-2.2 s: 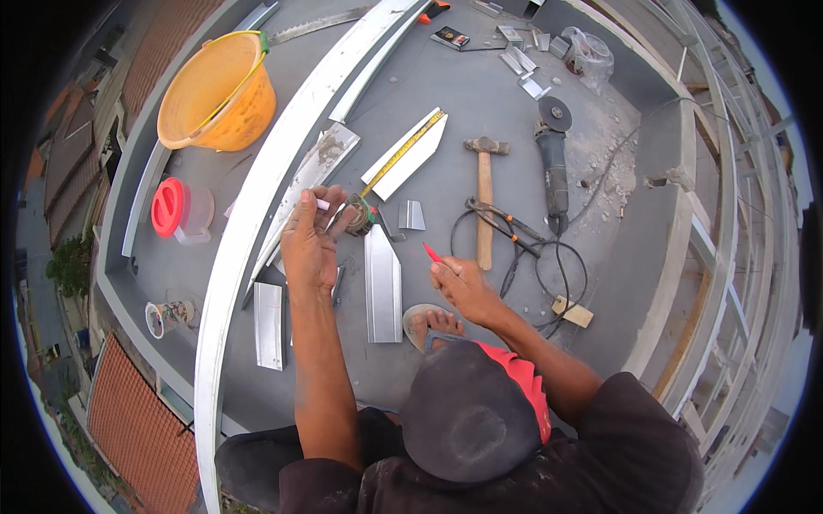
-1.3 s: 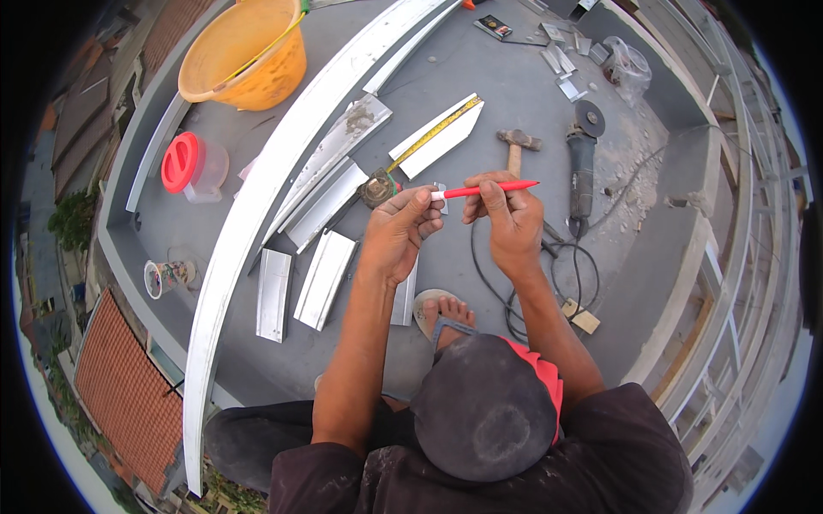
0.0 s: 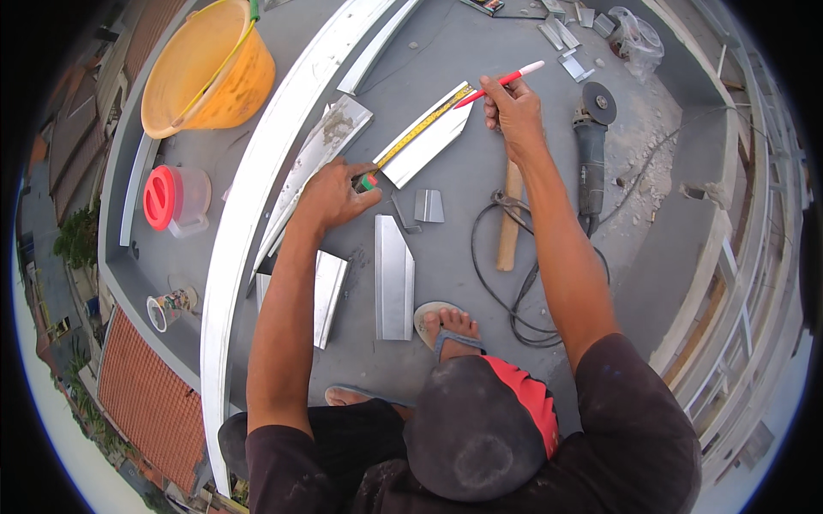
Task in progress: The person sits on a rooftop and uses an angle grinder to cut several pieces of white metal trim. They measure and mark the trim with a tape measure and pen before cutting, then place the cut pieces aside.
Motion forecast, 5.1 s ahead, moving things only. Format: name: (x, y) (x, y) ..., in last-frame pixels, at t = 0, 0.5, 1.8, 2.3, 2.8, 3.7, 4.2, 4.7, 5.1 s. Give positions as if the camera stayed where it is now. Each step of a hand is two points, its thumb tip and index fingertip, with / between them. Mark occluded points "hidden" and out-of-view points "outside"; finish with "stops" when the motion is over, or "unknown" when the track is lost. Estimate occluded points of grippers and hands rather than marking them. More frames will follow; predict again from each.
red marker pen: (498, 85) (436, 91) (536, 89) (552, 122) (543, 119) (488, 92) (402, 226) (462, 217) (471, 268)
small white pen cap: (534, 67) (452, 64) (582, 91) (592, 125) (582, 120) (534, 90) (413, 249) (460, 239) (483, 284)
green tape measure: (363, 184) (359, 184) (379, 208) (366, 207) (365, 195) (363, 201) (351, 282) (381, 303) (430, 303)
white angled metal trim piece: (393, 280) (393, 280) (393, 280) (393, 280) (393, 280) (393, 280) (392, 281) (426, 269) (426, 275)
left hand: (371, 194)/(371, 168) (368, 196)/(368, 171) (388, 220)/(389, 188) (379, 219)/(380, 186) (377, 208)/(376, 176) (377, 213)/(369, 166) (365, 287)/(323, 251) (393, 315)/(358, 276) (445, 317)/(413, 268)
right hand: (480, 81)/(482, 85) (417, 111)/(420, 111) (503, 88)/(503, 86) (523, 117)/(525, 119) (513, 116)/(514, 117) (452, 92)/(449, 93) (389, 225)/(386, 209) (451, 222)/(460, 204) (439, 271)/(444, 259)

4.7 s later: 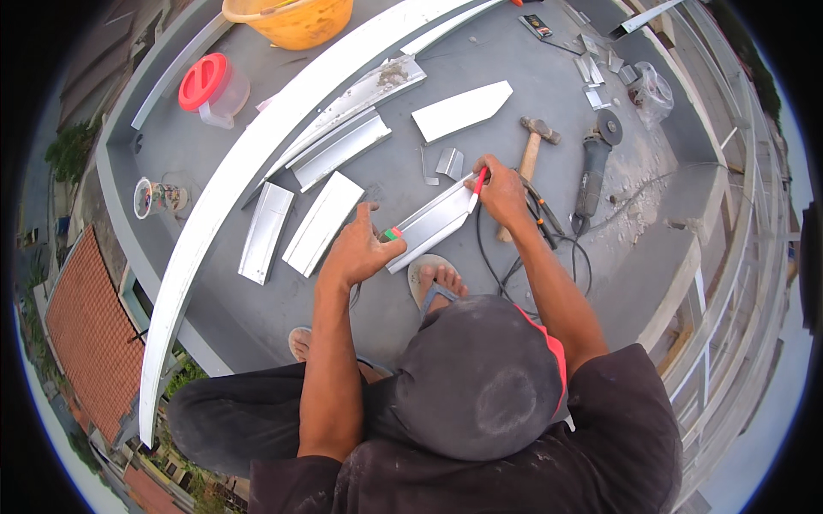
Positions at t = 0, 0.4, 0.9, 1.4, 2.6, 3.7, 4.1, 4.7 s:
red marker pen: (478, 184) (483, 221) (527, 168) (495, 161) (442, 183) (493, 211) (429, 206) (471, 218)
small white pen cap: (472, 203) (491, 238) (529, 183) (488, 169) (454, 165) (502, 176) (426, 175) (327, 166)
green tape measure: (388, 236) (442, 241) (395, 248) (385, 252) (386, 250) (360, 250) (359, 255) (357, 264)
left hand: (400, 246)/(371, 208) (453, 257)/(432, 206) (406, 264)/(405, 223) (395, 264)/(387, 235) (398, 262)/(388, 234) (372, 261)/(347, 223) (410, 198)/(408, 201) (312, 165)/(323, 165)
right hand: (468, 185)/(479, 173) (455, 215)/(460, 209) (505, 174)/(511, 159) (487, 157)/(490, 149) (431, 203)/(436, 199) (476, 226)/(478, 243) (425, 235)/(433, 238) (445, 226)/(438, 231)

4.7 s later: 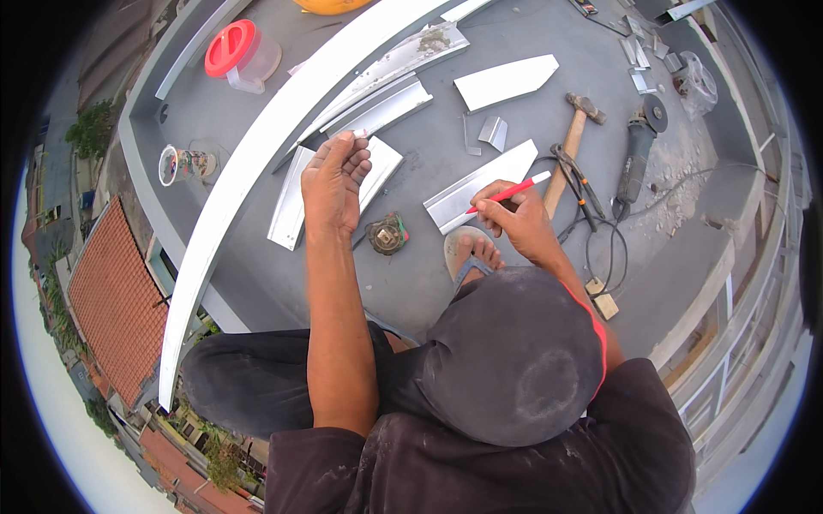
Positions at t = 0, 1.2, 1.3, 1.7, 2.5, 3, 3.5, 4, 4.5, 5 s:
red marker pen: (509, 193) (555, 178) (557, 189) (662, 192) (664, 207) (664, 207) (664, 207) (664, 207) hidden hidden
small white pen cap: (359, 134) (509, 181) (517, 192) hidden hidden hidden hidden hidden hidden hidden
white angled metal trim piece: (478, 188) (478, 188) (478, 188) (482, 184) (360, 201) (333, 205) (311, 223) (354, 234) (258, 186) (363, 355)
wooden-handled hammer: (570, 148) (570, 148) (570, 148) (570, 148) (568, 142) (584, 71) (569, 41) stops
black and orange pliers: (577, 182) (577, 182) (577, 182) (577, 182) (574, 161) (594, 98) (597, 66) (597, 66) (597, 66) hidden
angle grinder: (639, 152) (639, 152) (639, 152) (639, 152) (639, 152) (639, 152) (639, 152) (639, 152) (637, 150) (619, 69)
left hand: (343, 133)/(355, 133) (509, 178)/(504, 190) (517, 190)/(509, 202) (464, 221)/(449, 183) (279, 234)/(311, 156) (270, 254)/(277, 178) (245, 272)/(258, 194) (282, 258)/(311, 189) (195, 239)/(207, 164) (330, 380)/(331, 345)
right hand: (483, 200)/(475, 204) (524, 170)/(521, 181) (527, 179)/(523, 189) (659, 180)/(653, 191) (539, 171)/(573, 161) (574, 76)/(595, 83) (521, 124)/(530, 96) (578, 303)/(583, 286) (618, 153)/(642, 164) (591, 117)/(594, 94)

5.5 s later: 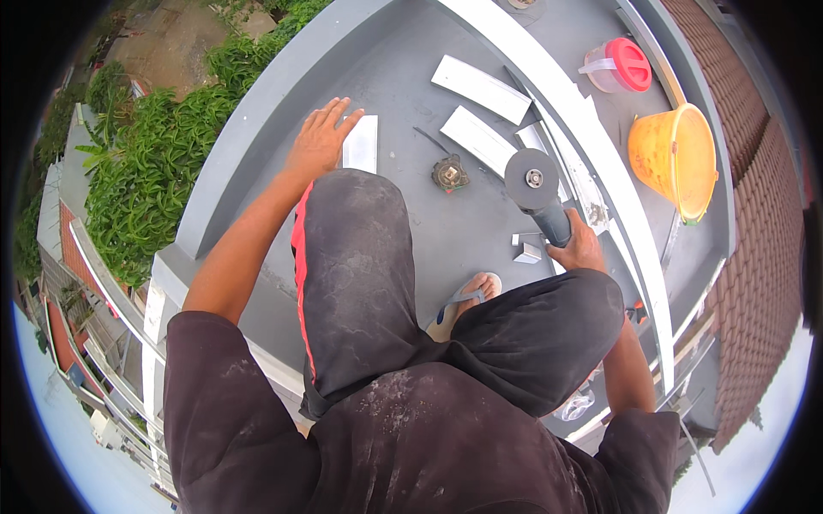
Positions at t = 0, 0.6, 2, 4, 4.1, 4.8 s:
white angled metal trim piece: (359, 148) (359, 170) (359, 170) (377, 187) stops
angle grinder: (549, 212) (453, 170) (445, 171) (455, 153) stops
left hand: (344, 139)/(358, 112) (287, 292)/(275, 272) (451, 198)/(478, 193) (395, 206)/(362, 193) stops
right hand: (551, 249)/(565, 217) (462, 209)/(461, 168) (450, 153)/(442, 169) (457, 181)/(462, 144) stops

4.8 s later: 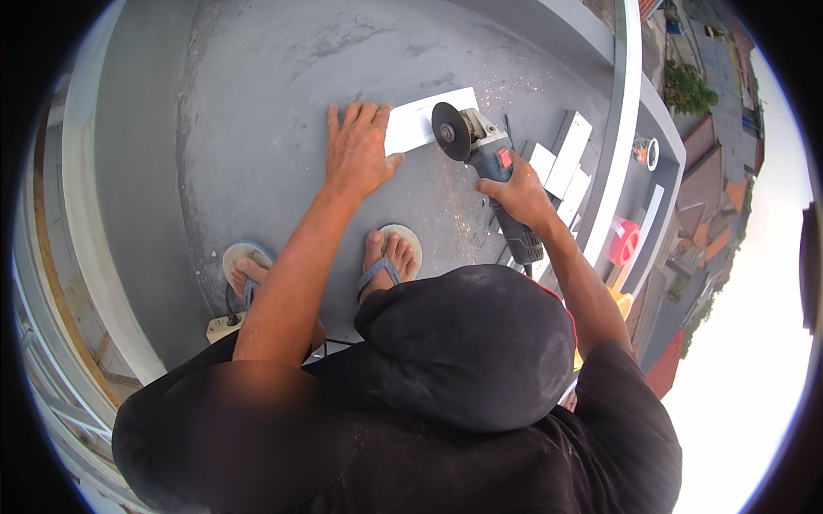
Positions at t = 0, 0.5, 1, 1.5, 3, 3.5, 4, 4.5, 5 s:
white angled metal trim piece: (411, 126) (412, 128) (411, 128) (411, 129) (408, 129) (420, 140) (418, 145) stops
angle grinder: (494, 164) (494, 168) (493, 162) (492, 160) (487, 142) (526, 172) (498, 200) stops
left hand: (395, 154)/(387, 108) (394, 154)/(389, 110) (396, 154)/(390, 110) (395, 154)/(389, 110) (396, 154)/(389, 109) (397, 158)/(385, 118) (395, 164)/(383, 144) (384, 162)/(378, 157) (384, 162)/(384, 157)
right hand: (480, 188)/(497, 169) (480, 191)/(497, 170) (478, 185)/(495, 166) (478, 183)/(493, 166) (471, 163)/(491, 147) (505, 188)/(517, 170) (478, 221)/(507, 190) stops

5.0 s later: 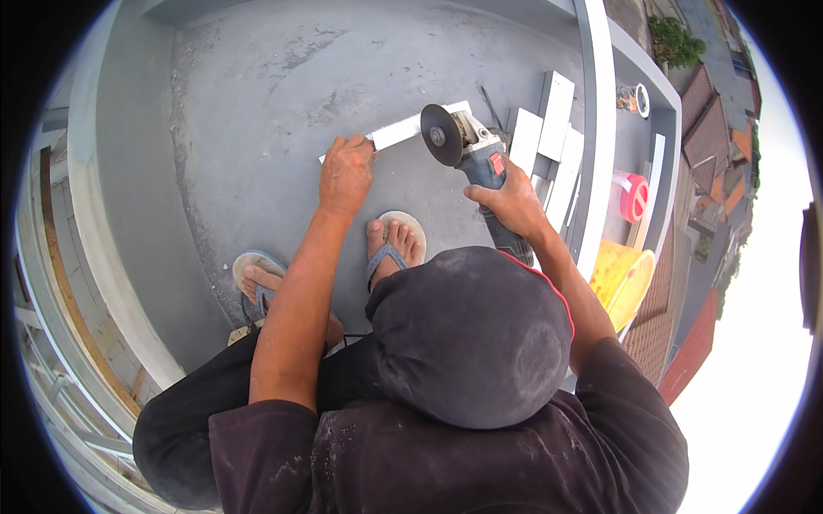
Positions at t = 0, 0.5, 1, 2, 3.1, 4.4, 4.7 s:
white angled metal trim piece: (396, 131) (394, 133) (396, 131) (396, 131) (368, 128) (366, 121) (366, 121)
angle grinder: (486, 170) (485, 163) (483, 167) (481, 146) (499, 165) (457, 154) (457, 155)
left hand: (372, 154)/(371, 149) (371, 154)/(371, 149) (372, 152)/(372, 146) (374, 148)/(376, 143) (369, 166)/(342, 153) (359, 149)/(344, 106) (359, 149)/(343, 107)
right hand: (469, 194)/(497, 161) (468, 186)/(485, 161) (469, 191)/(487, 163) (466, 169)/(480, 152) (482, 184)/(492, 163) (446, 179)/(472, 144) (448, 179)/(472, 145)

